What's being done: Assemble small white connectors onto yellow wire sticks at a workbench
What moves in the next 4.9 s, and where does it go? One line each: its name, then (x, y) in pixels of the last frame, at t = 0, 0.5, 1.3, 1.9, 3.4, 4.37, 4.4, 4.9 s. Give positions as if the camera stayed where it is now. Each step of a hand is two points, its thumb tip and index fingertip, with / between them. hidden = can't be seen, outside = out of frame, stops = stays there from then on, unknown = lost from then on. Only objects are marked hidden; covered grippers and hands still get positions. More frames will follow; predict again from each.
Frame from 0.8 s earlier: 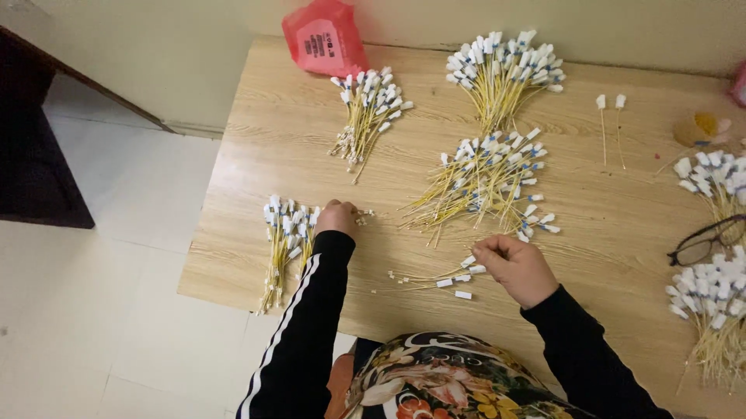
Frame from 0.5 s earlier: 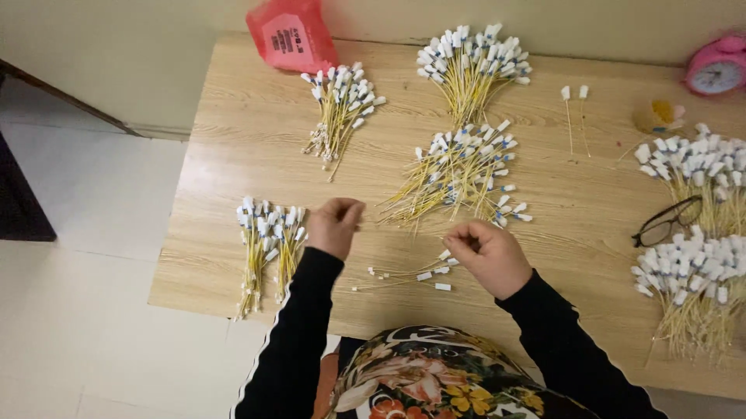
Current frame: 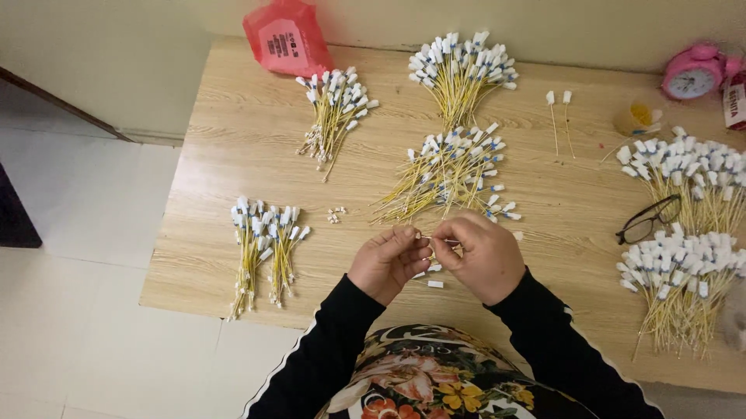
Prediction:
yellow wire with white plug: (466, 240) (466, 242) (463, 240) (454, 245) (451, 248) (409, 263) stops
small white connector: (418, 236) (420, 241) (420, 239) (413, 241) (404, 243) hidden hidden hidden
left hand: (412, 231)/(419, 234) (411, 234)/(419, 240) (417, 236)/(417, 243) (406, 232)/(409, 233) (402, 244)/(400, 238) (377, 262)/(370, 253) (380, 259)/(375, 249) (471, 218)/(469, 187)
right hand: (433, 239)/(437, 240) (433, 240)/(436, 244) (429, 237)/(434, 241) (427, 242)/(426, 243) (416, 245)/(423, 250) (483, 229)/(491, 222) (484, 229)/(492, 222) (490, 224)/(493, 221)

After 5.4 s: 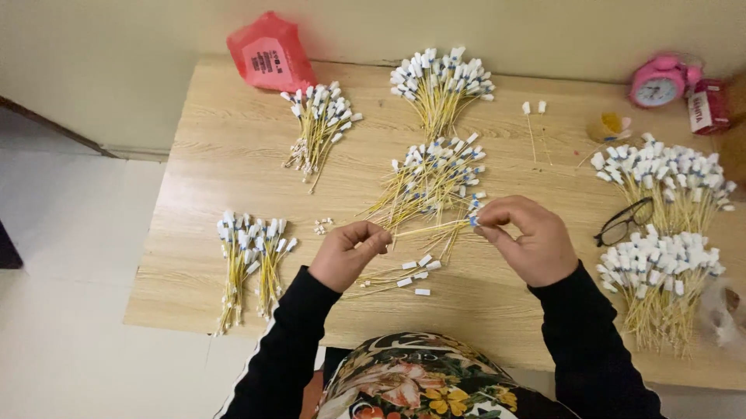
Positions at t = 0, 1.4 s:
yellow wire with white and blue plug: (436, 227) (423, 256)
left hand: (388, 235)/(390, 239) (404, 261)/(402, 257)
right hand: (481, 225)/(482, 222) (410, 257)/(410, 258)

